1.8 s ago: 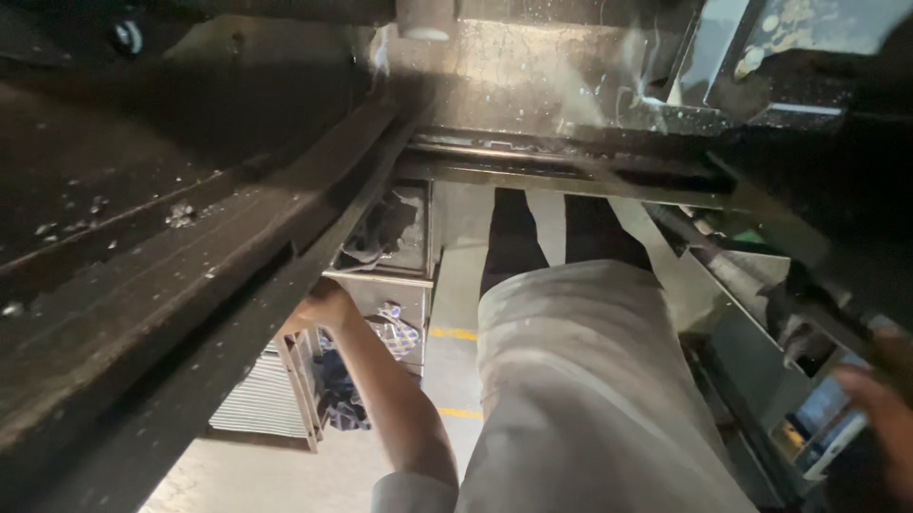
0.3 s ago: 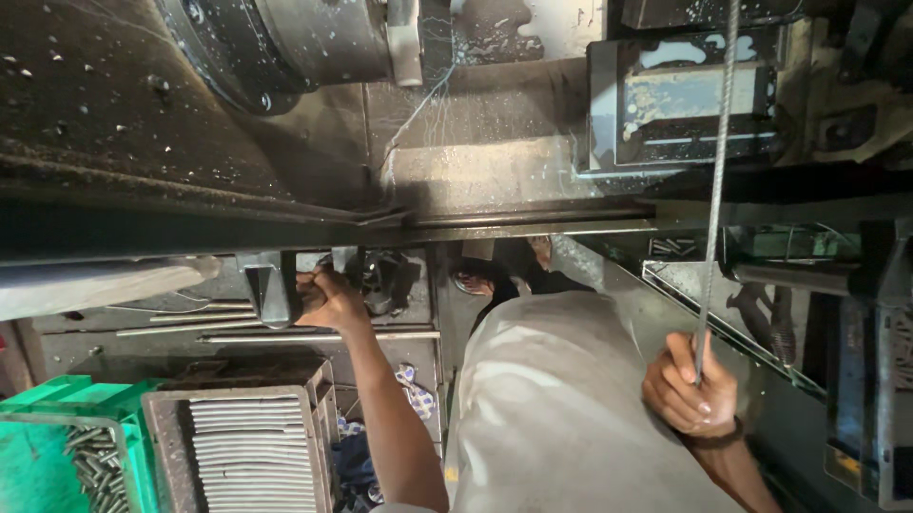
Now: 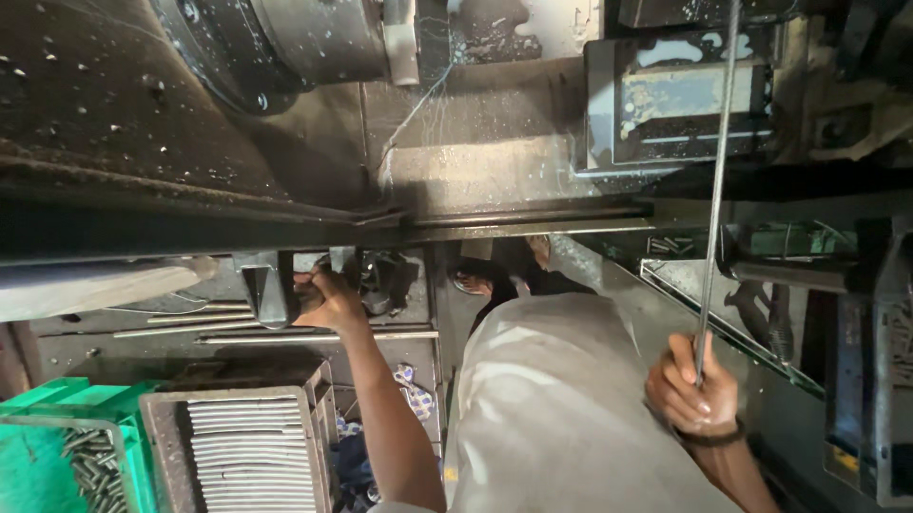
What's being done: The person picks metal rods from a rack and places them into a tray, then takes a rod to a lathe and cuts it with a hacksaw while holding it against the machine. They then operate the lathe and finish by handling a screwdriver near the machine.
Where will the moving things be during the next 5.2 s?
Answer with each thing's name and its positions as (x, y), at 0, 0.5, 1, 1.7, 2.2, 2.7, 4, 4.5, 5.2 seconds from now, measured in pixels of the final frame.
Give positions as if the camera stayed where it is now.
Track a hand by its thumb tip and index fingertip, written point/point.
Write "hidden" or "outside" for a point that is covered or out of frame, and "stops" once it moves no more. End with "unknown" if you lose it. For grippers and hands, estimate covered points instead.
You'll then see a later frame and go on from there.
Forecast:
long thin metal hook rod: (720, 178) (721, 175) (719, 171) (717, 157) (605, 205) (472, 212) (598, 240) (668, 264) (666, 314)
dark sliding lathe door with bracket handle and papers: (157, 265) (149, 260) (145, 259) (138, 257) (136, 286) (173, 365) (195, 244) (429, 191) (432, 199)
left hand: (314, 270)/(308, 278) (314, 268)/(315, 278) (317, 268)/(307, 275) (313, 267)/(301, 274) (314, 277)/(307, 278) (313, 298)/(301, 301) (329, 274)/(320, 276) (562, 273)/(549, 243) (547, 255)/(533, 219)
right hand: (710, 334)/(696, 378) (716, 326)/(704, 370) (718, 327)/(706, 368) (713, 307)/(700, 348) (661, 267)/(649, 292) (562, 243)/(565, 238) (642, 276)/(623, 294) (664, 358)/(638, 358) (671, 368)/(650, 369)

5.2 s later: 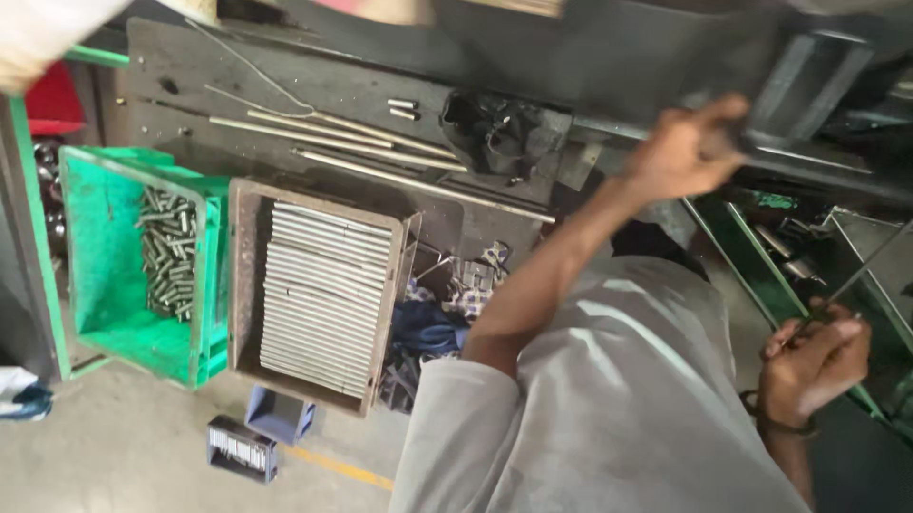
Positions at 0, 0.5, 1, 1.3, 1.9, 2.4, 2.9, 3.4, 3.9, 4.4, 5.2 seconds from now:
long thin metal hook rod: (873, 261) (889, 223) (908, 225) (912, 245) (894, 190) (885, 136) (725, 242) (488, 214) (416, 206) (408, 210) (408, 210)
dark sliding lathe door with bracket handle and papers: (613, 50) (413, 38) (663, 20) (782, 18) outside (414, 16) (507, 32) (554, 81) outside outside outside
left hand: (732, 156)/(738, 104) (515, 64)/(510, 79) (725, 153)/(723, 108) (837, 198)/(847, 161) (678, 180)/(677, 115) (487, 78)/(483, 81) (594, 119)/(588, 99) (667, 127)/(661, 72) (492, 74)/(503, 64) (466, 106)/(454, 97) (462, 101)/(442, 102)
right hand: (854, 323)/(809, 322) (878, 283)/(832, 287) (894, 284)/(839, 289) (896, 296)/(842, 295) (880, 250)/(834, 257) (857, 254)/(820, 261) (812, 384)/(798, 399) (594, 256)/(611, 280) (499, 266)/(512, 260) outside outside

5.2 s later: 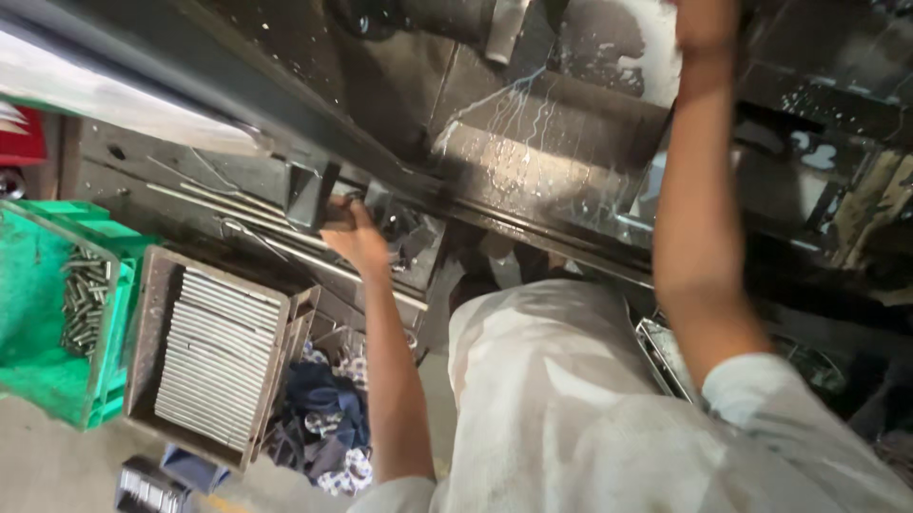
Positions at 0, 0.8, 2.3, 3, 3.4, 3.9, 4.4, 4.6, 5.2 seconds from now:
dark sliding lathe door with bracket handle and papers: (171, 93) (282, 146) (208, 90) (113, 34) (108, 36) (94, 31) outside outside (132, 29)
short shiny steel tube: hidden (583, 293) (358, 199) (372, 206) (365, 201) (372, 203) (378, 200) stops
left hand: (358, 201)/(341, 200) (584, 302)/(597, 288) (369, 188)/(363, 174) (380, 195)/(370, 187) (374, 197)/(360, 191) (378, 195)/(366, 189) (383, 195)/(369, 190) (384, 195)/(373, 193) (384, 199)/(375, 197)
right hand: outside (820, 511)/outside (756, 448)/(774, 436) (471, 285)/(462, 290) (526, 109)/(529, 91) (559, 55)/(570, 25) outside outside outside

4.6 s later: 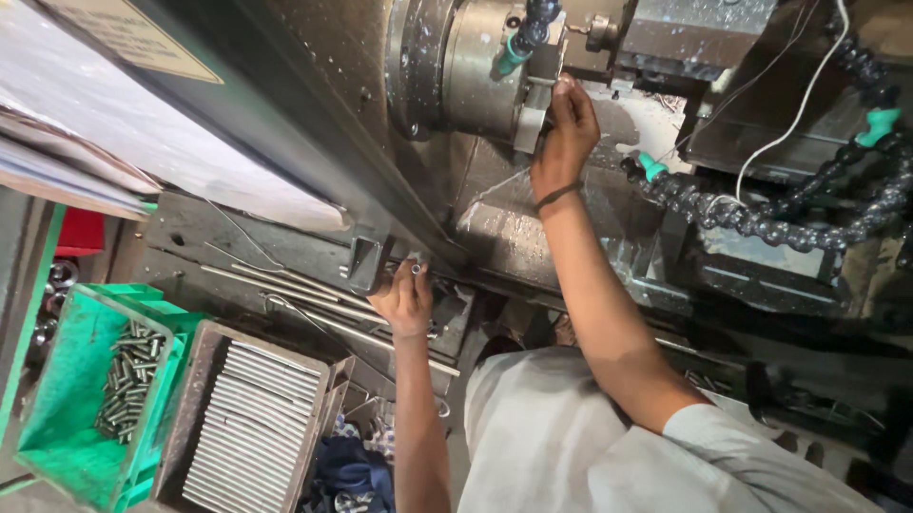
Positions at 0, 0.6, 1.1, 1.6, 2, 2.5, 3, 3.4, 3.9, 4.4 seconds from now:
dark sliding lathe door with bracket handle and papers: (214, 114) (239, 134) (241, 131) (254, 131) (279, 138) (274, 133) (267, 141) (260, 145) (262, 152) (361, 165)
short shiny steel tube: (417, 268) (420, 269) (422, 270) (428, 273) (433, 277) (432, 276) (430, 277) (424, 275) hidden hidden
steel bar stock: (544, 81) (545, 82) (544, 82) (550, 80) (557, 82) (559, 83) (565, 84) (563, 84) (558, 82) hidden
left hand: (421, 262)/(411, 260) (421, 265)/(415, 263) (424, 269)/(415, 265) (426, 273)/(421, 267) (431, 275)/(424, 266) (433, 272)/(424, 265) (432, 273)/(421, 267) (425, 274)/(413, 267) (426, 270)/(414, 264) (478, 296)/(469, 285)
right hand: (561, 86)/(565, 74) (572, 74)/(562, 75) (574, 76)/(567, 75) (583, 55)/(569, 97) (607, 58)/(587, 98) (590, 53)/(571, 94) (592, 54)/(570, 100) (594, 59)/(576, 104) (598, 53)/(575, 97) (564, 123)/(563, 126)

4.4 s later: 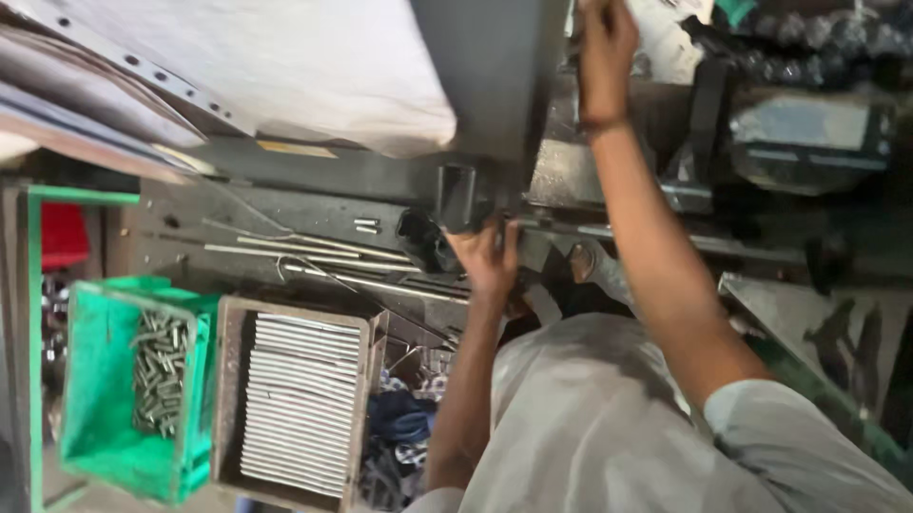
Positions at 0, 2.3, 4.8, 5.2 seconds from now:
left hand: (512, 223)/(501, 214) outside outside outside
right hand: (597, 1)/(593, 7) outside outside outside

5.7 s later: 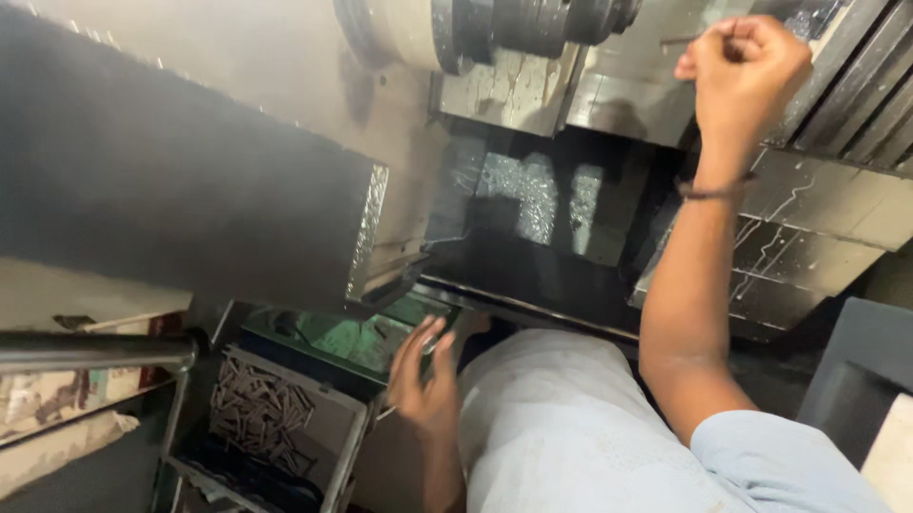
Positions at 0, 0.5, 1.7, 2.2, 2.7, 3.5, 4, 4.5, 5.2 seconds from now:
grey sliding lathe door with window and bar handle: (171, 185) (171, 185) (171, 185) (171, 185) (156, 162) (155, 159) (171, 178) (244, 238) (518, 271)
short shiny steel tube: (429, 346) hidden outside (128, 421) (152, 303) (145, 314) (153, 322) (374, 387) outside
small dark metal pin: (679, 43) (420, 347) outside (108, 414) (127, 300) (126, 310) (126, 314) (376, 380) outside
small dark metal pin: hidden hidden (266, 421) (635, 174) hidden hidden hidden hidden hidden
left hand: (448, 333)/(434, 324) (431, 327)/(416, 312) outside (105, 421)/(97, 399) (137, 301)/(125, 298) (136, 304)/(126, 300) (132, 318)/(135, 306) (412, 391)/(414, 375) outside
right hand: (700, 32)/(695, 33) (432, 334)/(429, 319) (275, 428)/(252, 418) (615, 149)/(628, 146) outside/(682, 12) (660, 0)/outside (652, 2)/outside unknown

